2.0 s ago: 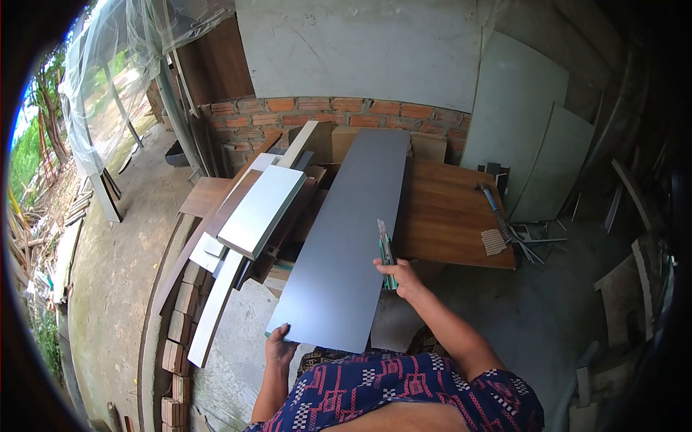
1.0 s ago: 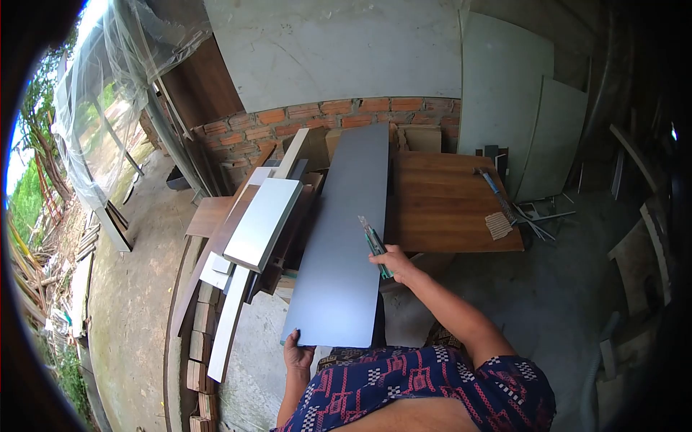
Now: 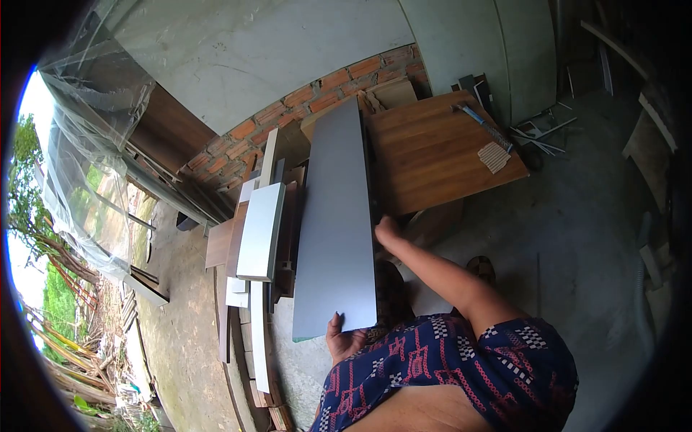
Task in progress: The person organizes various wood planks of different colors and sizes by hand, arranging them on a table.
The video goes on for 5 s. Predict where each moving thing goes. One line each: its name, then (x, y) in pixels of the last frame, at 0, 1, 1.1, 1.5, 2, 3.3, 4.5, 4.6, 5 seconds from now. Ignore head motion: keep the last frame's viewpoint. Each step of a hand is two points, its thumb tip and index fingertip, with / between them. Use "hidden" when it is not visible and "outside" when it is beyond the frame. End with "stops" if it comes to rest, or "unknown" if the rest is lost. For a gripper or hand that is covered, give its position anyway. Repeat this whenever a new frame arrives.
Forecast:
dark plank with blue-printed film: hidden (430, 214) (435, 217) (451, 222) (464, 222) (406, 209) (392, 237) (386, 234) (383, 222)
long narrow dark grey plank: hidden (380, 146) (384, 140) (413, 187) (424, 197) (379, 172) (389, 176) stops
green utility knife: (377, 214) (448, 184) (457, 189) (482, 209) (496, 220) (426, 197) (428, 229) (438, 223) (377, 276)
left hand: (333, 315)/(341, 305) (344, 312)/(354, 304) (347, 312)/(357, 303) (357, 310)/(365, 304) (352, 306)/(364, 302) (359, 324)/(376, 325) (352, 301)/(370, 291) (337, 295)/(357, 287) (322, 283)/(346, 277)
right hand: (376, 226)/(379, 221) (439, 209)/(446, 199) (448, 215)/(455, 203) (472, 231)/(479, 220) (484, 238)/(486, 233) (417, 209)/(423, 208) (420, 232)/(426, 235) (433, 224)/(437, 227) (387, 286)/(380, 274)

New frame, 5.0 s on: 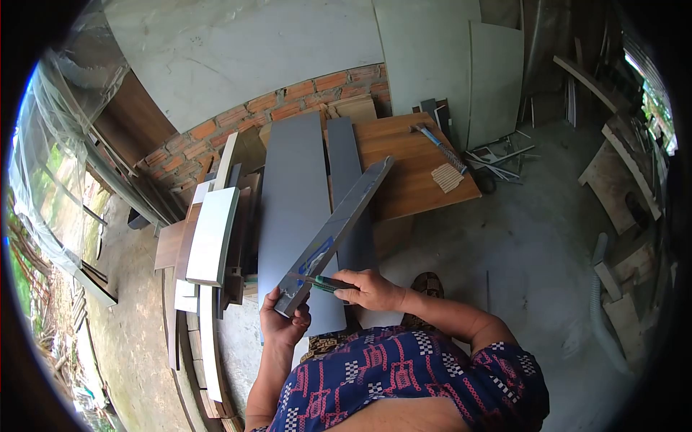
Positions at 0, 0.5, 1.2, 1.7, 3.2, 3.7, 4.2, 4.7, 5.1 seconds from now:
dark plank with blue-printed film: (335, 232) (330, 228) (329, 229) (321, 230) (313, 256) (274, 254) (274, 239) stops
green utility knife: (328, 284) (378, 206) (406, 189) (365, 201) (349, 225) (306, 245) (353, 255) (357, 262) (355, 266)
left hand: (273, 289)/(297, 284) (264, 285)/(287, 279) (267, 284)/(284, 282) (286, 283)/(283, 269) (292, 328)/(298, 318) (275, 314)/(285, 310) (281, 303)/(294, 305) (275, 311)/(290, 312) (266, 343)/(273, 346)
right hand: (338, 294)/(331, 282) (379, 208)/(379, 212) (406, 186)/(406, 190) (377, 207)/(365, 181) (350, 231)/(348, 225) (307, 249)/(308, 246) (357, 263)/(356, 259) (360, 270)/(360, 266) (358, 274)/(357, 270)

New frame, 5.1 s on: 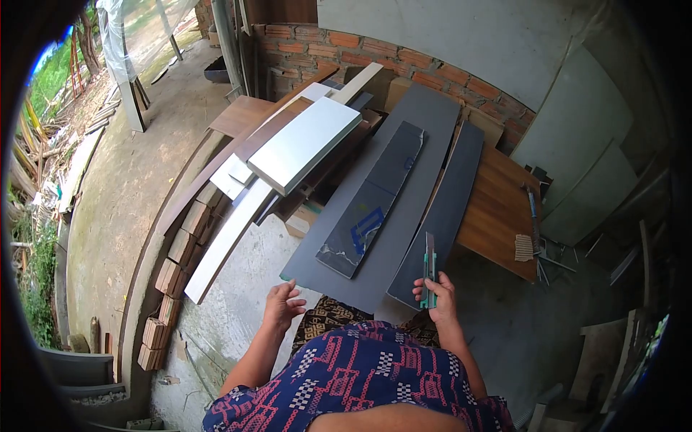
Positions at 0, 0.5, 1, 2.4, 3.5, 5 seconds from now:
wide grey board: (402, 211) (395, 200) (418, 191) stops
dark plank with blue-printed film: (375, 197) (368, 190) (388, 187) stops
long narrow dark grey plank: (447, 214) (447, 214) (447, 214) (449, 205) (421, 224) (394, 220)
green utility knife: (429, 271) (434, 276) (456, 277) (477, 311) (475, 245) (484, 193)
left hand: (292, 281)/(291, 285) (289, 265)/(301, 272) (315, 282)/(317, 294) (407, 286)/(400, 275) (337, 317)/(341, 290) (278, 315)/(276, 283)
right hand: (428, 280)/(427, 275) (432, 285)/(432, 280) (454, 284)/(453, 281) (473, 319)/(472, 314) (476, 257)/(478, 241) (483, 196)/(482, 194)

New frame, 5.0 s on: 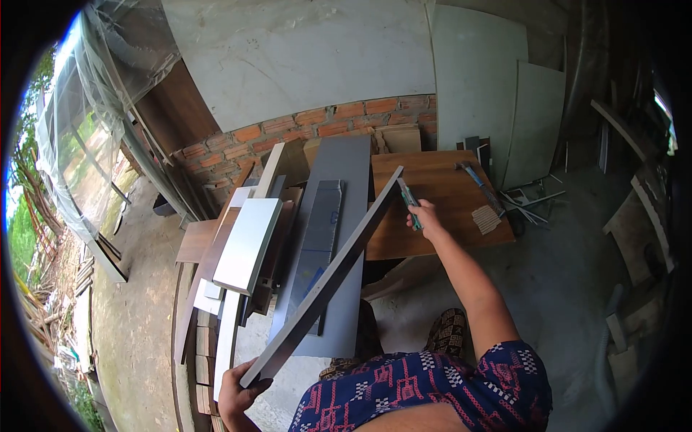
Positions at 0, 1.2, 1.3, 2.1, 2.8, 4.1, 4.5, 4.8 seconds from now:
long narrow dark grey plank: (330, 275) (310, 261) (309, 262) (329, 284) (306, 280) (306, 268) (299, 261) (299, 260)
green utility knife: (410, 203) (321, 298) (351, 264) (347, 254) (308, 257) (305, 250) (311, 250) (349, 256)
left hand: (273, 385)/(263, 363) (223, 327)/(245, 320) (223, 328)/(244, 320) (263, 366)/(272, 353) (277, 369)/(283, 355) (269, 352)/(270, 347) (252, 355)/(255, 350) (253, 359)/(246, 354)
right hand: (409, 206)/(409, 205) (342, 312)/(329, 298) (360, 275)/(355, 270) (346, 259)/(344, 258) (307, 262)/(310, 263) (306, 258)/(311, 257) (314, 259)/(319, 257) (349, 264)/(352, 264)

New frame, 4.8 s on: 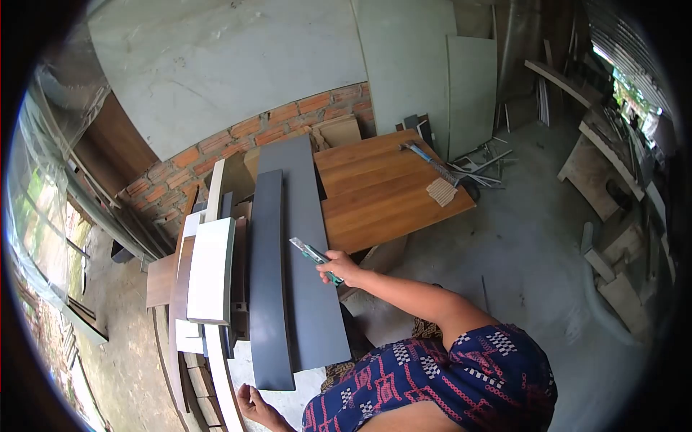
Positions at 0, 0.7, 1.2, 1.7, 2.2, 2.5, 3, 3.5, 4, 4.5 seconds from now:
green utility knife: (316, 259) (409, 266) (378, 264) (378, 270) (332, 236) (317, 239) (308, 241) (348, 255) (342, 228) (336, 228)
left hand: (254, 389)/(246, 386) (339, 308)/(354, 327) (361, 272)/(388, 268) (383, 280)/(383, 277) (335, 251)/(328, 254) (323, 253)/(311, 248) (325, 251)/(311, 239) (359, 249)/(364, 253) (359, 231)/(353, 227) (342, 234)/(334, 230)
right hand: (317, 267)/(320, 266) (423, 269)/(421, 270) (401, 265)/(390, 264) (382, 289)/(381, 270) (430, 258)/(437, 262) (446, 281)/(451, 275) (455, 276)/(461, 273) (451, 276)/(456, 271) (405, 259)/(404, 249) (431, 207)/(440, 189)

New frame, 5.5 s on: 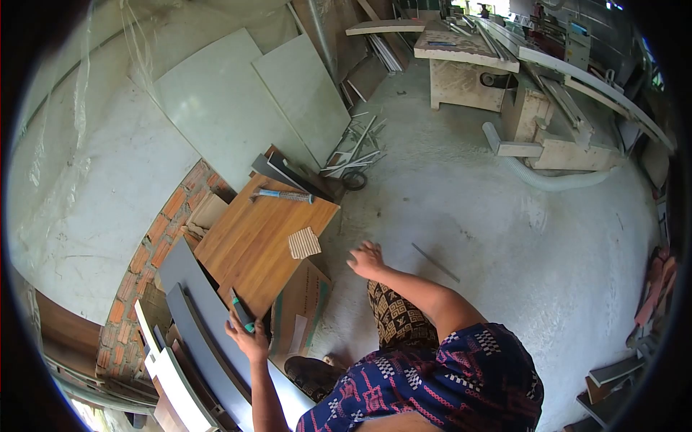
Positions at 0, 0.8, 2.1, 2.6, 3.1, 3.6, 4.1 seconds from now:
striped beige sandpaper piece: (304, 243) (304, 243) (304, 243) (304, 243) (304, 243) (301, 243) (287, 256)
left hand: (257, 323)/(229, 313) (343, 369)/(327, 347) (289, 298)/(262, 281) (285, 298)/(257, 277) (281, 303)/(257, 277) (275, 301)/(253, 278) (270, 300)/(252, 278)
right hand: (349, 264)/(352, 251) (401, 288)/(403, 272) (388, 287)/(394, 272) (384, 286)/(390, 273) (378, 290)/(384, 277) (294, 278)/(289, 255) (275, 278)/(272, 253)

